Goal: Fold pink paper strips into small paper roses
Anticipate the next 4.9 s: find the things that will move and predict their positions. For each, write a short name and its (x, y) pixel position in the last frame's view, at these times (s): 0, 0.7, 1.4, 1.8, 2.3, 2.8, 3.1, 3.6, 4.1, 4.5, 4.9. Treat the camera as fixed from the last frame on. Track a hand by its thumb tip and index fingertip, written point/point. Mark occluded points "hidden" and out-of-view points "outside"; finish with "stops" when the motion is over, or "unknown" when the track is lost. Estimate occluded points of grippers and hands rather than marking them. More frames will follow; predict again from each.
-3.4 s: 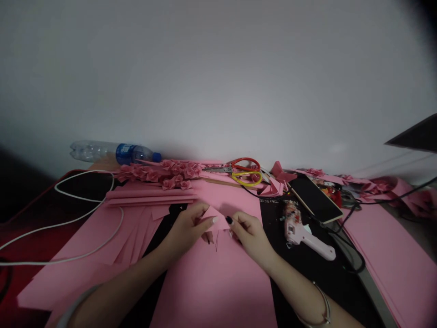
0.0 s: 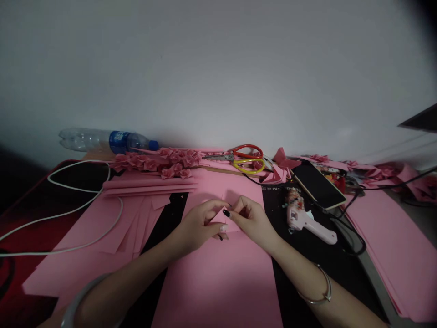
small folded pink paper: (224, 221) (224, 221) (222, 222) (223, 222) (221, 219) (223, 212) (224, 216) (222, 212) (225, 214) (223, 210) (223, 209)
left hand: (227, 226)/(229, 208) (227, 227)/(229, 210) (232, 233)/(232, 209) (230, 231)/(232, 205) (230, 229)/(228, 203) (223, 216)/(217, 193) (224, 217)/(219, 198) (224, 215)/(221, 226) (222, 220)/(215, 229) (223, 211)/(223, 210) (225, 211)/(228, 214)
right hand: (226, 211)/(238, 216) (227, 211)/(238, 215) (227, 214)/(235, 215) (232, 215)/(236, 217) (224, 218)/(239, 227) (230, 208)/(238, 227) (228, 211)/(234, 214) (227, 212)/(235, 207) (237, 207)/(236, 211) (238, 205)/(238, 212) (238, 205)/(241, 211)

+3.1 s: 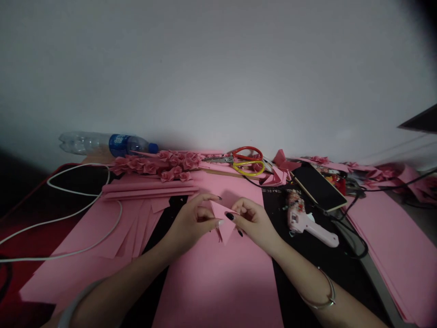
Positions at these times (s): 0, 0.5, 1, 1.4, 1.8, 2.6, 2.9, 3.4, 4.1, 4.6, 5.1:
small folded pink paper: (224, 220) (222, 215) (225, 217) (223, 213) (223, 212) (216, 208) (215, 208) (213, 209) (217, 207) (220, 211) (223, 221)
left hand: (224, 220)/(219, 201) (224, 218)/(221, 229) (222, 223)/(215, 233) (223, 214)/(223, 213) (225, 214)/(228, 217) (225, 212)/(222, 220) (225, 217)/(221, 225) (226, 222)/(224, 228) (223, 217)/(223, 228) (226, 223)/(228, 226) (231, 231)/(228, 213)
right hand: (228, 214)/(234, 217) (227, 215)/(235, 210) (237, 210)/(236, 214) (238, 208)/(238, 215) (238, 207)/(241, 214) (234, 218)/(223, 215) (233, 219)/(221, 216) (233, 221)/(219, 219) (249, 205)/(250, 188) (231, 218)/(234, 221) (231, 216)/(231, 225)

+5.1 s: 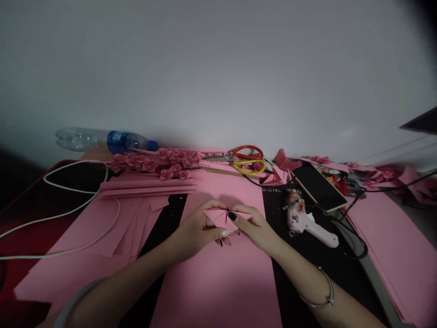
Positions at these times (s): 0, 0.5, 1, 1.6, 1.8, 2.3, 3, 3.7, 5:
small folded pink paper: (223, 220) (223, 223) (223, 223) (223, 221) (223, 221) (222, 221) (222, 226) (225, 227) (214, 211)
left hand: (231, 231)/(228, 212) (230, 235)/(228, 213) (231, 235)/(230, 213) (232, 232)/(229, 213) (232, 232)/(229, 213) (235, 234)/(229, 214) (234, 239)/(228, 223) unknown
right hand: (231, 215)/(231, 225) (228, 218)/(227, 231) (228, 217)/(229, 233) (228, 218)/(222, 234) (228, 218)/(225, 236) (228, 217)/(227, 237) (227, 220)/(232, 242) (231, 212)/(238, 230) (229, 222)/(222, 221)

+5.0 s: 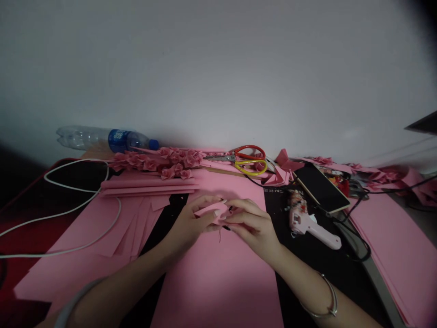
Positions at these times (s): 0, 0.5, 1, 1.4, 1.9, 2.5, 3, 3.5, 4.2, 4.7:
small folded pink paper: (216, 211) (219, 220) (221, 221) (221, 218) (221, 219) (221, 217) (221, 217) (221, 217) (222, 216) (221, 222)
left hand: (224, 212)/(222, 202) (230, 226)/(233, 208) (229, 221)/(234, 206) (231, 225)/(232, 202) (230, 225)/(232, 204) (228, 220)/(224, 195) (227, 221)/(224, 198) (227, 221)/(225, 200) (224, 221)/(222, 222) (223, 221)/(225, 223)
right hand: (230, 223)/(224, 222) (231, 217)/(236, 225) (232, 213)/(237, 221) (235, 210)/(239, 219) (235, 211)/(238, 219) (233, 211)/(239, 219) (231, 212)/(239, 226) (231, 213)/(239, 227) (230, 215)/(238, 220) (227, 228)/(234, 230)

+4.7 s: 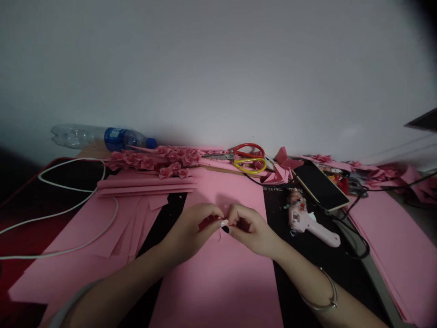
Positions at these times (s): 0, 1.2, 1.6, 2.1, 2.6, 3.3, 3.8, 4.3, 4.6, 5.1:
small folded pink paper: (220, 221) (221, 224) (221, 224) (225, 224) (232, 227) (221, 208) (224, 210) (221, 211) (219, 209) (217, 208)
left hand: (222, 220)/(224, 222) (217, 220)/(220, 228) (217, 221)/(219, 229) (218, 218)/(218, 226) (225, 217)/(222, 223) (219, 209)/(218, 200) (226, 216)/(229, 205) (224, 209)/(223, 201) (223, 208)/(221, 199) (226, 215)/(223, 197)
right hand: (226, 227)/(233, 229) (230, 223)/(237, 231) (231, 223)/(240, 233) (241, 216)/(239, 228) (235, 211)/(243, 230) (231, 209)/(235, 219) (235, 208)/(230, 213) (238, 218)/(224, 212) (236, 218)/(221, 213) (235, 218)/(219, 213)

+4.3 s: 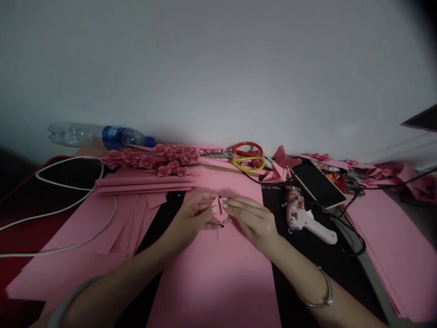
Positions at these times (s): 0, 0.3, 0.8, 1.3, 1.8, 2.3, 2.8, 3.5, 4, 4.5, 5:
small folded pink paper: (219, 209) (217, 207) (216, 206) (214, 207) (220, 214) (222, 221) (225, 230) (223, 213) (219, 207) stops
left hand: (222, 206)/(221, 199) (221, 206)/(220, 197) (224, 213)/(221, 195) (222, 215)/(218, 196) (226, 222)/(221, 198) (229, 231)/(226, 205) (230, 239)/(230, 207) (224, 217)/(220, 198) (223, 210)/(227, 201) (225, 211)/(228, 199) (223, 209)/(227, 198)
right hand: (236, 215)/(222, 210) (234, 216)/(219, 210) (233, 216)/(217, 210) (232, 215)/(217, 213) (236, 208)/(236, 215) (227, 215)/(240, 229) (227, 220)/(238, 231) (230, 210)/(233, 219) (230, 209)/(228, 221) (231, 212)/(223, 200) (233, 212)/(223, 198)

